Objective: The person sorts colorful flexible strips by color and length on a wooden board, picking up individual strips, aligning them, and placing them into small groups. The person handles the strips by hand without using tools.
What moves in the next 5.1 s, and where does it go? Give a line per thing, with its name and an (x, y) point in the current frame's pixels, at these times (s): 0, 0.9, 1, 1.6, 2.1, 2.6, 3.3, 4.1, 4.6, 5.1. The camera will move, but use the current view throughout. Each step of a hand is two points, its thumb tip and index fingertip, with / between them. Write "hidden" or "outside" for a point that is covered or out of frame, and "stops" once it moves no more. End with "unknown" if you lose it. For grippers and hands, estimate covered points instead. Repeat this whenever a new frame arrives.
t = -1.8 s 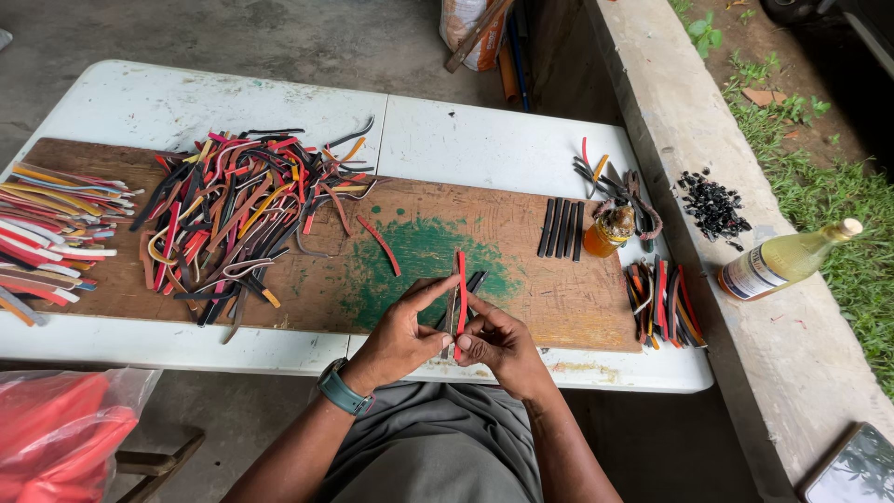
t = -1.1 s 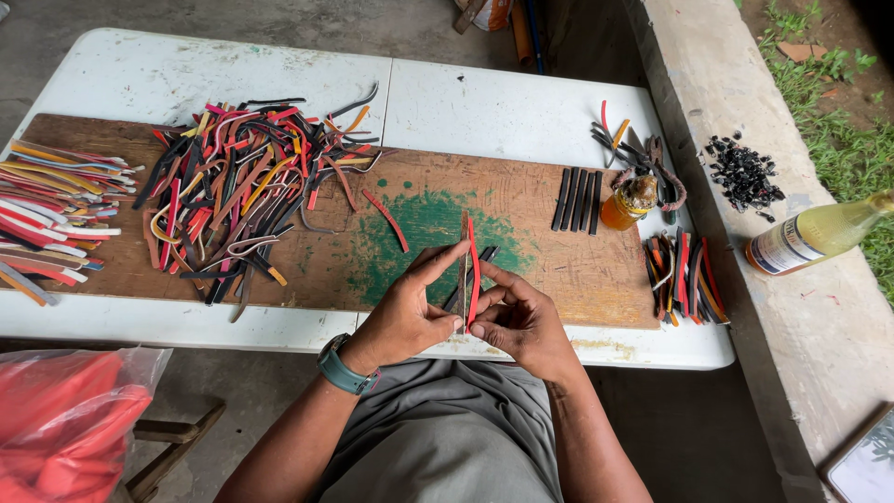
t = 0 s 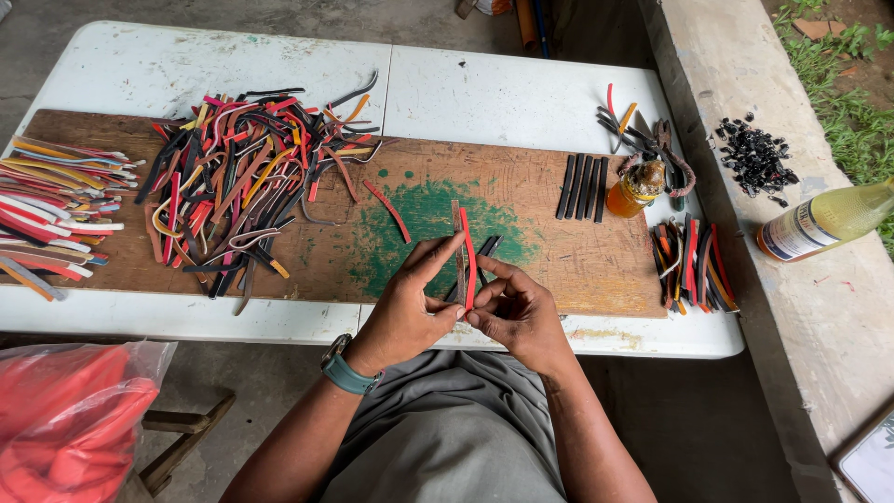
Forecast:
red and grey-brown strip pair: (467, 258) (466, 264) (467, 269) (479, 258) (487, 274) (480, 254) (475, 252) (478, 281) (474, 273) (471, 272)
left hand: (459, 306)/(464, 226) (453, 306)/(465, 228) (455, 301)/(455, 220) (466, 296)/(466, 261) (460, 275)/(463, 270) (459, 282)/(449, 261) (463, 287)/(457, 267) (464, 283)/(466, 275) (462, 286)/(464, 261) (459, 286)/(456, 254)
right hand: (472, 319)/(478, 261) (467, 312)/(478, 258) (467, 305)/(480, 252) (474, 292)/(473, 276) (486, 282)/(483, 272) (481, 285)/(483, 278) (478, 285)/(478, 285) (486, 286)/(490, 278) (486, 288)/(490, 272) (476, 291)/(480, 278)

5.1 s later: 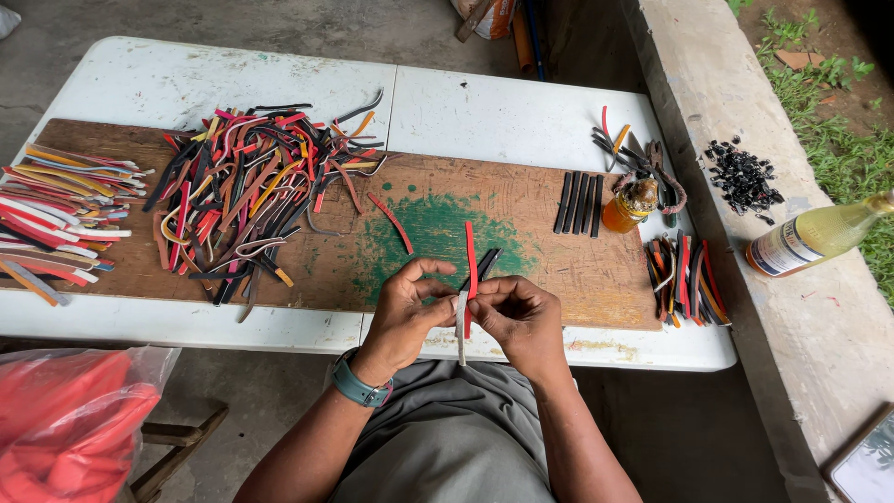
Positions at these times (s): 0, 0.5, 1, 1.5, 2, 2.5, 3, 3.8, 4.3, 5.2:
red and grey-brown strip pair: (469, 286) (465, 291) (467, 287) (466, 286) (467, 291) (468, 305) (469, 307) (469, 303) (464, 308) (462, 320)
left hand: (457, 300)/(454, 269) (460, 298)/(462, 288) (458, 290)/(449, 267) (459, 290)/(447, 267) (461, 292)/(450, 270) (463, 291)/(461, 278) (464, 294)/(459, 278) (464, 289)/(451, 270) (457, 294)/(451, 274) (460, 292)/(450, 261)

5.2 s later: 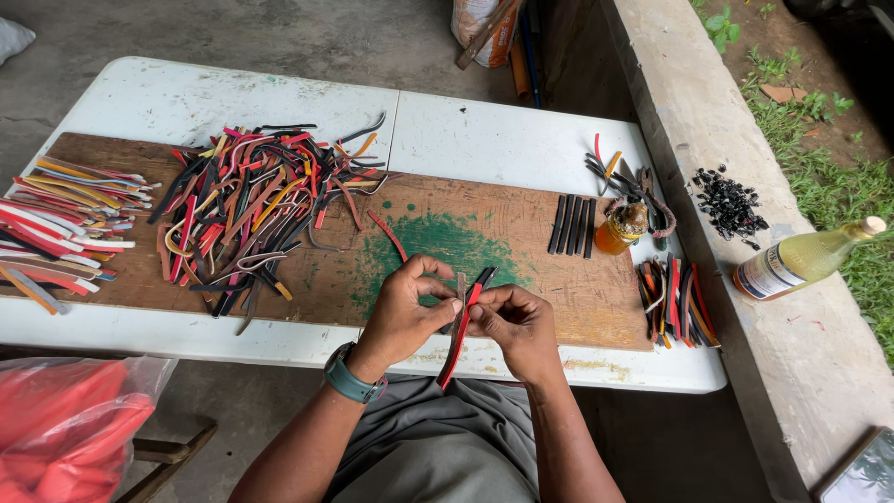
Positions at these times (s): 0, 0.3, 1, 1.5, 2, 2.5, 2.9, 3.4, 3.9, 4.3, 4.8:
red and grey-brown strip pair: (460, 333) (460, 335) (460, 334) (459, 338) (458, 343) (467, 340) (474, 349) (472, 349) (501, 345) (506, 314) (504, 317)
left hand: (459, 304)/(449, 274) (459, 306)/(449, 277) (461, 305)/(450, 281) (461, 305)/(452, 284) (460, 309)/(454, 289) (464, 307)/(465, 305) (468, 304)/(473, 306) (469, 304)/(471, 308) (489, 300)/(480, 303) (489, 264)/(489, 270) (493, 285)/(493, 286)
right hand: (477, 309)/(475, 304) (476, 308)/(474, 304) (477, 308)/(477, 303) (478, 307)/(477, 303) (474, 310)/(474, 313) (483, 309)/(480, 307) (489, 307)/(485, 307) (489, 308)/(487, 310) (504, 301)/(511, 309) (498, 303)/(496, 282) (502, 313)/(498, 301)

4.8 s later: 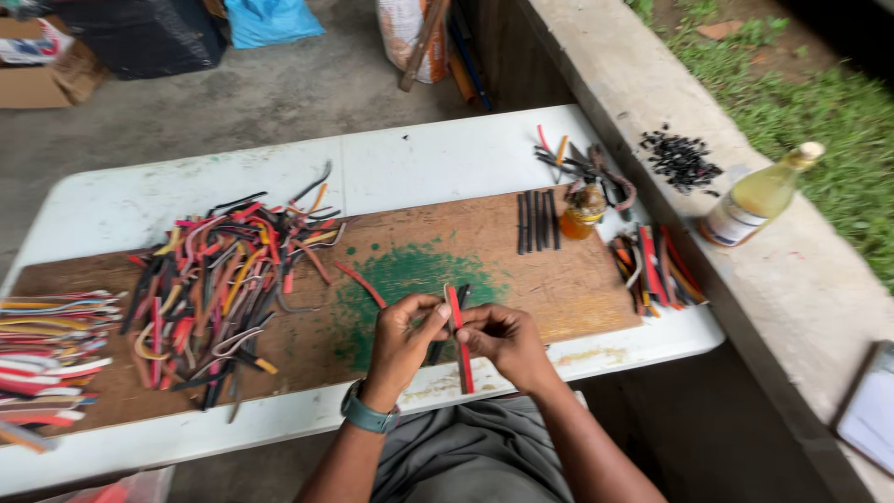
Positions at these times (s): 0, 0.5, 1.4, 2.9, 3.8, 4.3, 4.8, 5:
red and grey-brown strip pair: (460, 340) (644, 254) (631, 273) hidden hidden hidden hidden hidden
pair of short black strips: (447, 328) (447, 328) (438, 324) (457, 227) (475, 248) stops
glass jar of amber glue: (580, 219) (580, 219) (580, 219) (563, 237) (505, 295) (514, 296) (508, 309) (508, 309)
glue-crusted jar lid: (587, 201) (587, 201) (587, 201) (577, 223) (570, 282) (576, 287) (568, 298) (568, 298)
left hand: (445, 310)/(448, 310) (397, 323)/(403, 318) (430, 347)/(419, 331) (499, 284)/(472, 239) (533, 318)/(503, 280) (512, 329)/(478, 279) (473, 410)/(469, 403) (459, 432)/(457, 427)
right hand: (464, 333)/(458, 322) (653, 251)/(665, 248) (511, 306)/(511, 278) (540, 234)/(575, 196) (551, 302)/(578, 241) (560, 315)/(583, 257) (563, 332)/(561, 319) (479, 383)/(471, 370)

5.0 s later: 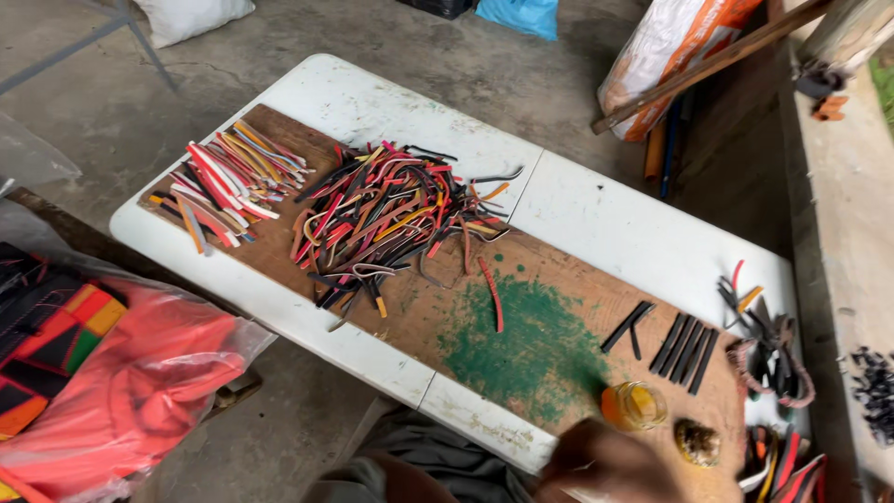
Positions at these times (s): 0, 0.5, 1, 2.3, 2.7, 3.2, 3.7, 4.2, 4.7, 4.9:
glass jar of amber glue: (633, 407) (633, 407) (633, 407) (633, 407) (633, 407) (633, 407) (628, 403) (643, 415) (659, 417) (664, 413)
tangled pile of colorful strips: (387, 219) (387, 219) (385, 215) (415, 226) (416, 226) (409, 224) (405, 224) (431, 236) stops
short yellow strip: hidden hidden hidden (511, 266) (512, 299) (539, 318) (592, 341) stops
pinkish-red strip: hidden hidden hidden hidden hidden hidden hidden hidden (499, 239) (490, 294)
left hand: (518, 479)/(517, 471) (484, 263)/(486, 264) (477, 261)/(493, 240) (426, 251)/(426, 216) (415, 226)/(404, 187) (462, 316)/(460, 305) (485, 261)/(481, 266) (499, 294)/(503, 297) (511, 230)/(497, 217) (505, 270)/(499, 261)
right hand: (589, 464)/(589, 447) (422, 450)/(415, 433) (550, 379)/(554, 366) (505, 335)/(542, 296) (497, 359)/(512, 335) (493, 362)/(512, 331) (602, 418)/(681, 385) (623, 427)/(680, 393) (633, 435)/(687, 392) (642, 432)/(674, 397)

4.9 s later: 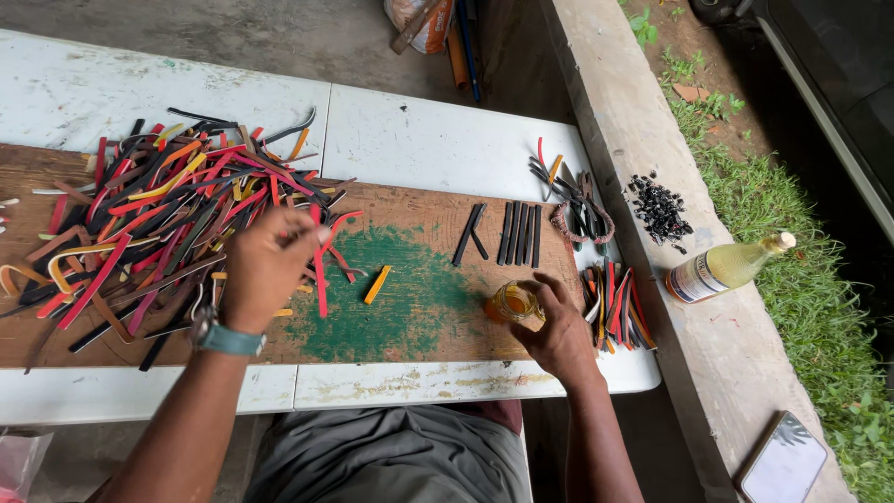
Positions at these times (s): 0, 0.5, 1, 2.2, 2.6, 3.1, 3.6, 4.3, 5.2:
pinkish-red strip: (319, 261) (361, 311) (361, 288) (429, 360) (424, 355) (419, 351) (416, 354) (422, 343) (426, 330)
left hand: (324, 230)/(314, 223) (367, 303)/(371, 289) (365, 282)/(368, 263) (422, 363)/(448, 303) (420, 356)/(445, 294) (413, 353)/(438, 292) (409, 357)/(427, 305) (408, 370)/(431, 292) (411, 362)/(436, 283)
right hand: (506, 326)/(521, 284) (505, 336)/(513, 301) (519, 345)/(526, 306) (491, 379)/(472, 303) (475, 396)/(454, 326) (455, 412)/(441, 345) (447, 388)/(445, 319) (430, 425)/(421, 361) (422, 442)/(422, 393)

